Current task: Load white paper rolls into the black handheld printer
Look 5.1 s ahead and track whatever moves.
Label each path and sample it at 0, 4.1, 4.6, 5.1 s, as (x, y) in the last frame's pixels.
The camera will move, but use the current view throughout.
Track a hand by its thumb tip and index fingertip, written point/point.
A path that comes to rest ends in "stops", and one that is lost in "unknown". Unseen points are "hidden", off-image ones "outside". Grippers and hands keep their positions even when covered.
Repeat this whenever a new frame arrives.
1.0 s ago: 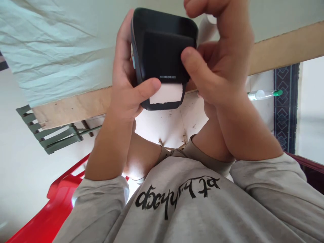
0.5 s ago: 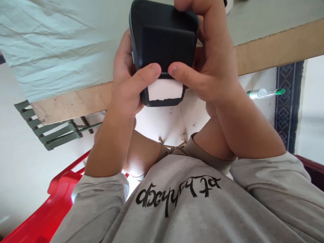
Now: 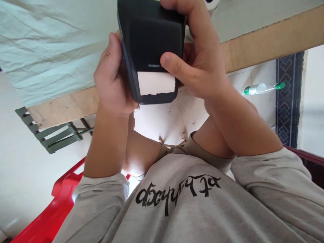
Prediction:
black handheld label printer: (153, 51) hidden hidden (145, 52)
white paper roll with wide black core: (156, 82) outside stops
slim white paper roll: (212, 6) (200, 10) outside (147, 41)
right hand: (169, 74)/(163, 5) (192, 39)/outside outside (165, 45)/(158, 38)

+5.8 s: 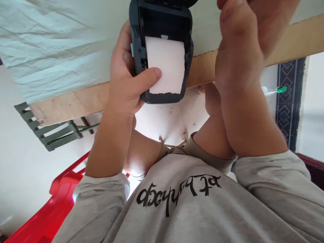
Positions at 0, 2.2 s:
slim white paper roll: (166, 61) (167, 80)
right hand: outside/(208, 40) (184, 49)/outside

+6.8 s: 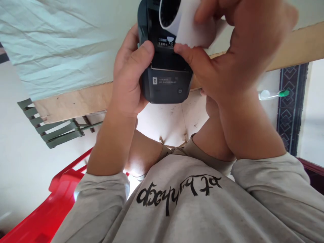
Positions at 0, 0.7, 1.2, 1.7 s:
black handheld label printer: (165, 57) (168, 56) (171, 55) (171, 54)
white paper roll with wide black core: (187, 22) (169, 59) (174, 65) (171, 90)
right hand: (189, 46)/(184, 16) (177, 96)/(174, 86) (237, 23)/outside (190, 62)/(185, 26)

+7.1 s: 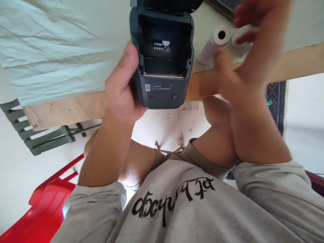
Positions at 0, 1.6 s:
slim white paper roll: (215, 43) (168, 66)
left hand: (132, 40)/(161, 38) (161, 74)/(146, 36)
right hand: (227, 55)/(243, 10) (217, 29)/outside

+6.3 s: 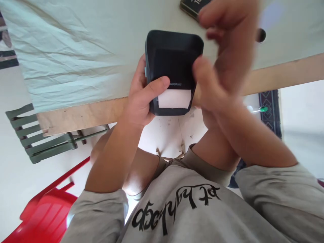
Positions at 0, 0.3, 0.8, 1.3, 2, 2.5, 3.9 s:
black handheld label printer: (172, 72) (176, 72) (180, 73) (182, 68) (182, 76) (169, 69) (173, 70)
white paper roll with wide black core: (263, 28) (263, 28) (263, 28) (263, 28) (263, 28) hidden (260, 43)
slim white paper roll: (175, 98) (176, 95) (181, 97) (182, 89) (187, 81) (241, 48) (212, 62)
left hand: (170, 76)/(162, 53) (151, 55)/(175, 61) unknown
right hand: (193, 71)/(192, 35) (187, 88)/(189, 47) (188, 91)/(193, 51) (198, 72)/(219, 27) (188, 87)/(180, 60) (244, 49)/(224, 35) (253, 50)/(271, 15)

